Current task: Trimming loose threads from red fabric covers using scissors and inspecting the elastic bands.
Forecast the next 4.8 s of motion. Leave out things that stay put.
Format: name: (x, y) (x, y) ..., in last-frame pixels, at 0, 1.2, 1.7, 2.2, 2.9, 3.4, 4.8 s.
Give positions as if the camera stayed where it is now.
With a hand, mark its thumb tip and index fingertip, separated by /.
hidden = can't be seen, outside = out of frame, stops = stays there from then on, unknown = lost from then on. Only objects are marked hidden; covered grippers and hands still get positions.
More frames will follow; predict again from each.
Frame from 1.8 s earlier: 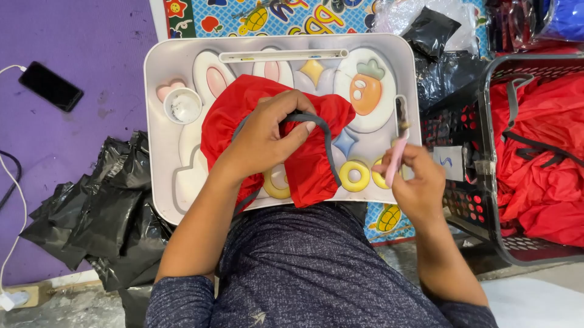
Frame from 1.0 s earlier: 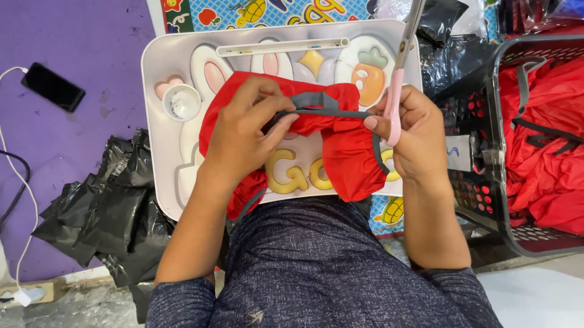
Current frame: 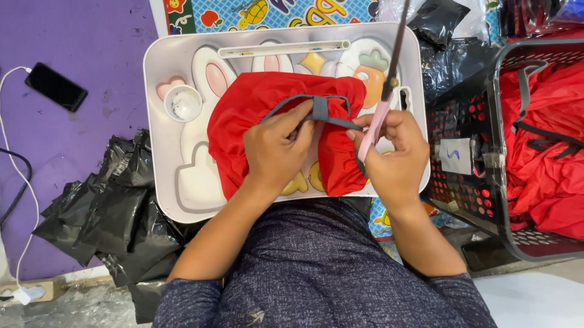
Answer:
red fabric cover with gray elastic: (265, 100) (254, 118) (298, 130) (259, 108) (260, 107) stops
pink-handled scissors: (388, 89) (377, 84) (368, 68) (367, 66) (357, 61) (356, 58) (366, 64)
left hand: (309, 122)/(312, 106) (302, 138)/(293, 104) (289, 128)/(267, 87) (323, 126)/(316, 93) (318, 120)/(319, 103) (324, 120)/(324, 103) (317, 113)/(320, 111)
right hand: (347, 130)/(366, 122) (325, 125)/(350, 114) (329, 116)/(347, 106) (331, 115)/(348, 104) (329, 111)/(341, 100) (327, 111)/(340, 100) (324, 118)/(343, 103)

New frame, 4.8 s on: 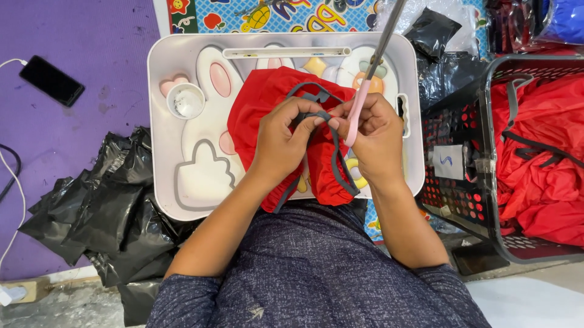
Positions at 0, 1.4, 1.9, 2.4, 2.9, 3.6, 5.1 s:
red fabric cover with gray elastic: (265, 103) (253, 102) (310, 144) (305, 144) (304, 143) (302, 144) (295, 144)
pink-handled scissors: (370, 71) (330, 91) (378, 68) (351, 137) (346, 138) (345, 143) (349, 147)
left hand: (321, 115)/(324, 113) (321, 126)/(323, 114) (313, 112)/(314, 104) (307, 102)/(306, 97) (312, 110)/(311, 102) (311, 112)/(304, 100) (303, 120)/(298, 108)
right hand: (327, 120)/(346, 107) (344, 120)/(344, 118) (342, 117)/(358, 107) (350, 179)/(359, 159) (358, 180)/(356, 157) (363, 182)/(355, 161) (366, 184)/(360, 166)

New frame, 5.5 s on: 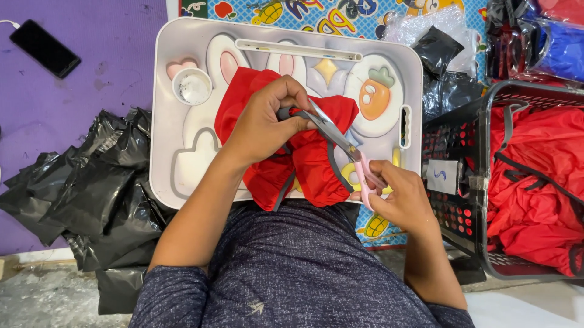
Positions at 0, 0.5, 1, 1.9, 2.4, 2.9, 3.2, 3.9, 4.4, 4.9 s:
red fabric cover with gray elastic: (304, 144) (302, 146) (300, 146) (302, 141) (304, 142) (302, 142) (301, 141) (307, 148) (316, 153) (305, 159)
pink-handled scissors: (353, 152) (355, 155) (364, 150) (343, 148) (343, 147) (386, 129) (386, 132) (385, 119) (396, 112) (396, 112)
left hand: (317, 125)/(311, 106) (315, 128)/(308, 107) (316, 126)/(308, 98) (311, 107)/(303, 97) (310, 107)/(301, 99) (311, 115)/(307, 105) (302, 109)/(307, 103) (313, 130)/(311, 92) (324, 125)/(328, 121) (319, 123)/(317, 135)
right hand: (373, 191)/(366, 172) (368, 190)/(367, 172) (360, 193)/(368, 173) (348, 188)/(348, 170) (350, 187)/(347, 171) (385, 167)/(388, 154) (393, 168)/(400, 159) (385, 160)/(394, 153) (316, 159)/(337, 130) (343, 142)/(335, 145)

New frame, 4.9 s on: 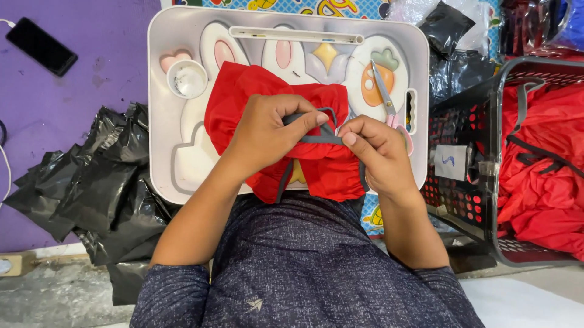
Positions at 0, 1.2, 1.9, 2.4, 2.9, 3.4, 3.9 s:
red fabric cover with gray elastic: (306, 152) (315, 140) (300, 126) (318, 142) (225, 122) (244, 107) (270, 112)
left hand: (319, 115)/(317, 127) (292, 129)/(299, 123) (208, 98)/(217, 105) (306, 132)/(304, 110) (318, 134)/(315, 132) (320, 147)/(318, 145) (276, 139)/(273, 145)
right hand: (346, 133)/(338, 137) (396, 116)/(393, 129) (422, 112)/(417, 125) (355, 126)/(349, 132) (341, 138)/(337, 134) (332, 139)/(333, 137) (350, 117)/(344, 115)

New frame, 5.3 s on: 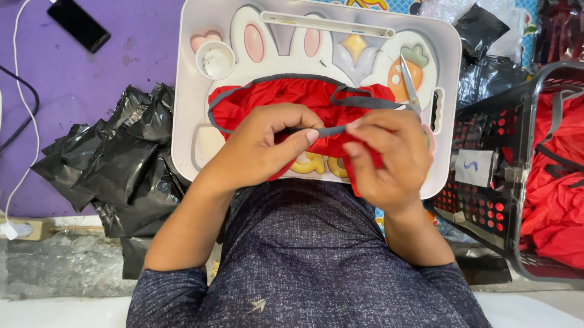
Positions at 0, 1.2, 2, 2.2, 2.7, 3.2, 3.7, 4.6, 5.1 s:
red fabric cover with gray elastic: (306, 100) (312, 120) (312, 125) (312, 125) (311, 123) (313, 124) (313, 123) (314, 128) (318, 134)
left hand: (310, 139)/(316, 140) (301, 135)/(296, 141) (279, 137)/(284, 159) (286, 138)/(282, 162) (276, 126)/(271, 155) (296, 149)/(300, 148) (280, 128)/(290, 119) (282, 139)/(296, 150) (305, 128)/(298, 159)
right hand: (347, 139)/(352, 131) (380, 132)/(384, 154) (391, 129)/(384, 143) (357, 131)/(357, 136) (371, 132)/(371, 133) (369, 131)/(374, 135) (387, 124)/(388, 141) (380, 136)/(377, 137) (350, 138)/(353, 136)

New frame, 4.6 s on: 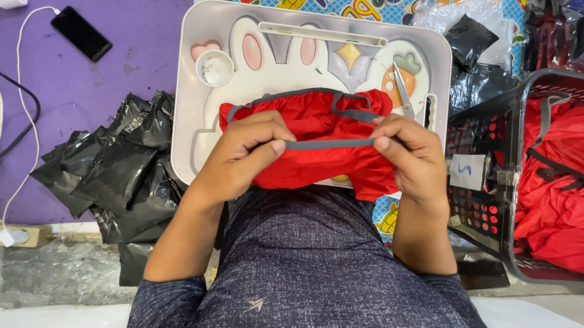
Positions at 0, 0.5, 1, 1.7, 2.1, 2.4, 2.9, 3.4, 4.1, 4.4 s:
red fabric cover with gray elastic: (312, 132) (317, 138) (316, 149) (308, 140) (310, 147) (316, 155) (322, 157) (326, 162) (324, 164) (322, 159)
left hand: (282, 143)/(295, 154) (304, 132)/(298, 162) (262, 110)/(263, 160) (260, 143)/(256, 157) (263, 135)/(263, 140) (262, 149)/(261, 168) (296, 142)/(287, 159) (283, 138)/(270, 165) (265, 127)/(262, 151) (251, 137)/(256, 149)
right hand: (377, 140)/(373, 142) (348, 142)/(350, 141) (385, 122)/(386, 126) (385, 141)/(382, 157) (375, 140)/(367, 139) (390, 131)/(378, 138) (357, 135)/(353, 140) (407, 132)/(398, 141) (404, 137)/(397, 150) (385, 102)/(380, 110)

